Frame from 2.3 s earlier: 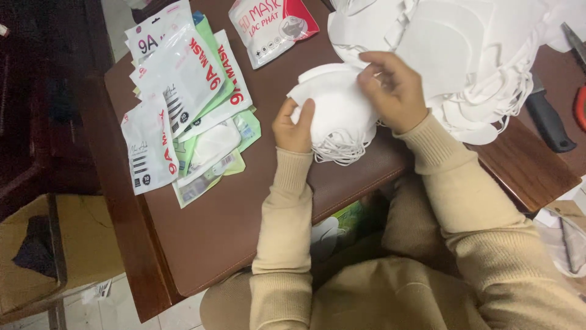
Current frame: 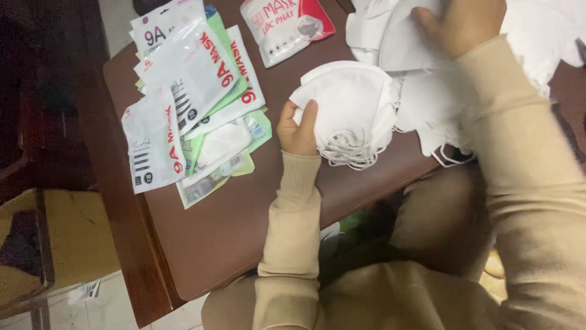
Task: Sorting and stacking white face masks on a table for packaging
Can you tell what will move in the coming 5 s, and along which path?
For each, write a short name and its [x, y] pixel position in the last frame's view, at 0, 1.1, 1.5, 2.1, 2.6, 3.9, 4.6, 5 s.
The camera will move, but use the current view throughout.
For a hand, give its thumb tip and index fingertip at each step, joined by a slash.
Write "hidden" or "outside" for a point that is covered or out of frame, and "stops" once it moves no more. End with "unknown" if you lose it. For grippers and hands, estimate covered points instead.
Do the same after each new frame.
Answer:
stack of white face masks: [346, 110] [350, 117] [350, 131] [348, 118] [349, 115] [349, 115] [347, 112] [347, 125]
white folded face mask: hidden [394, 55] [355, 81] [343, 94] [343, 95] hidden hidden hidden
white folded face mask: hidden hidden hidden [393, 50] [403, 48] [344, 90] [342, 90] hidden
white folded face mask: hidden hidden hidden hidden hidden [390, 42] [403, 33] [345, 87]
left hand: [312, 103]/[308, 98] [321, 107]/[321, 98] [314, 106]/[317, 97] [317, 103]/[317, 97] [317, 102]/[320, 98] [324, 106]/[318, 97] [321, 104]/[317, 99] [294, 100]/[316, 103]

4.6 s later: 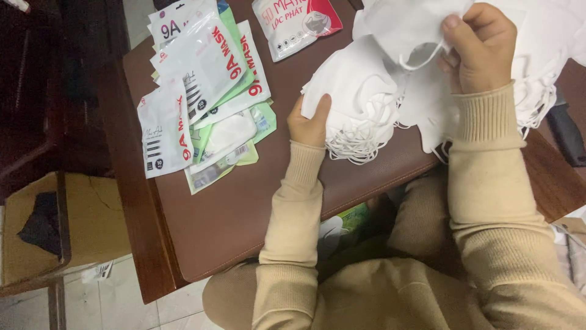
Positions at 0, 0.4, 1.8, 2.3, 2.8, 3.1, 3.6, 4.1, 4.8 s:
stack of white face masks: [353, 105] [351, 118] [359, 95] [358, 99] [357, 99] [357, 99] [355, 98] [356, 99] [325, 117]
white folded face mask: [410, 26] [349, 79] [354, 79] hidden hidden hidden hidden hidden hidden
white folded face mask: hidden hidden hidden [453, 58] [435, 64] [445, 35] [354, 81] hidden hidden
left hand: [326, 97]/[323, 92] [300, 91]/[322, 95] [337, 95]/[328, 90] [331, 94]/[328, 86] [331, 96]/[327, 87] [331, 96]/[327, 87] [332, 98]/[325, 88] [333, 98]/[325, 87] [299, 119]/[281, 102]
right hand: [445, 16]/[456, 28] [368, 72]/[376, 78] unknown

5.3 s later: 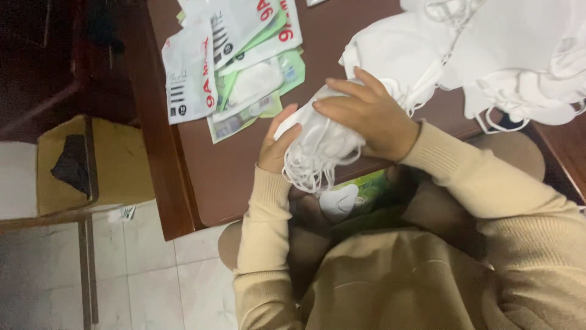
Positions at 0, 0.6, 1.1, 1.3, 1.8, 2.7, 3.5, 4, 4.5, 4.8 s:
stack of white face masks: [320, 136] [308, 135] [316, 118] [309, 114] [317, 123] [325, 137] [324, 128] [324, 135] [303, 122] [304, 122]
left hand: [297, 125]/[292, 105] [301, 155]/[278, 109] [311, 150]/[289, 118] [328, 158]/[286, 112] [322, 159]/[294, 116] [323, 151]/[287, 100] [319, 146]/[280, 96] [326, 151]/[295, 104] [286, 112]/[297, 96] [291, 112]/[297, 96]
right hand: [351, 134]/[320, 106] [324, 153]/[313, 86] [327, 147]/[332, 70] [325, 166]/[316, 91] [328, 159]/[327, 81] [327, 146]/[334, 89] [330, 140]/[338, 67] [329, 144]/[320, 80] [341, 123]/[324, 88] [339, 124]/[325, 95]

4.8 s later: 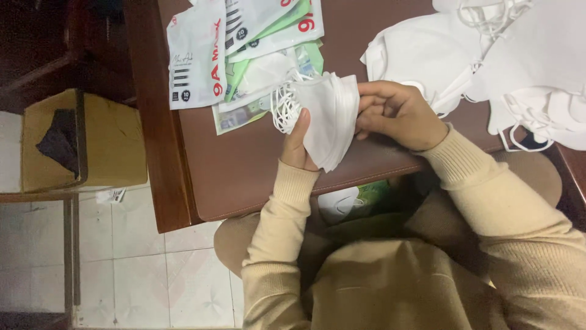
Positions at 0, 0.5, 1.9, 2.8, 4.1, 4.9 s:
stack of white face masks: [323, 117] [328, 120] [339, 81] stops
left hand: [312, 106]/[318, 88] [315, 106]/[325, 88] [323, 69]/[342, 48] [329, 70]/[333, 48] stops
right hand: [360, 123]/[349, 91] [362, 120]/[356, 105] [375, 81]/[367, 57] [378, 78]/[368, 69] [378, 87]/[376, 55] [377, 86]/[366, 71]

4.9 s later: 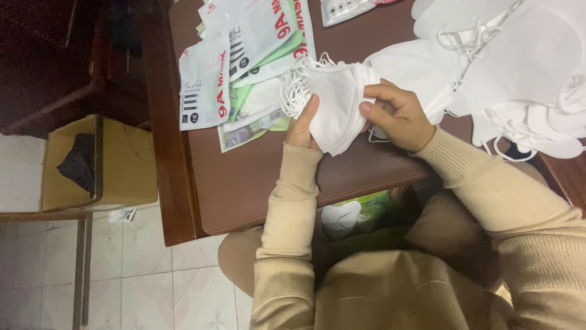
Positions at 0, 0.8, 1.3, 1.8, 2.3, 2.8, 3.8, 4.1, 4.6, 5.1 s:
stack of white face masks: [333, 104] [333, 103] [333, 103] [333, 105] [333, 105] [333, 105] [334, 104] [335, 103] [337, 104] [344, 97]
left hand: [319, 96]/[324, 77] [317, 96]/[321, 79] [318, 96]/[321, 79] [318, 94]/[321, 78] [317, 94]/[321, 78] [316, 94]/[320, 77] [316, 94]/[320, 79] [315, 96]/[320, 82] [315, 99]/[320, 84] [333, 105]/[304, 79]
right hand: [364, 107]/[354, 95] [361, 109]/[355, 92] [362, 108]/[354, 94] [358, 113]/[355, 96] [362, 108]/[354, 95] [360, 109]/[353, 94] [361, 107]/[355, 87] [358, 110]/[357, 88] [369, 106]/[370, 70] [357, 115]/[349, 89]

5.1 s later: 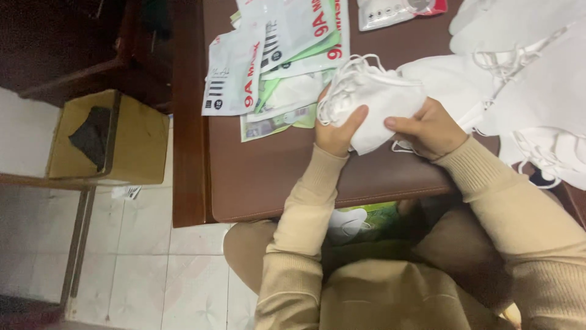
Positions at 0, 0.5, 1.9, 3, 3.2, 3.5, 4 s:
stack of white face masks: [375, 103] [379, 103] [385, 96] [360, 163] [363, 149] [366, 150] [352, 134]
white 9A mask pouch: [233, 73] [233, 73] [257, 142] [301, 147] [304, 147] [318, 138] [325, 138]
left hand: [363, 108]/[337, 80] [304, 100]/[287, 85] [292, 157]/[272, 138] [328, 157]/[326, 145] [332, 158]/[330, 144] [351, 159]/[346, 145] [375, 160]/[369, 146]
right hand: [386, 121]/[380, 95] [392, 115]/[391, 95] [401, 106]/[397, 80] [372, 155]/[358, 133] [368, 141]/[366, 129] [362, 146]/[364, 136] [363, 144]/[360, 137]

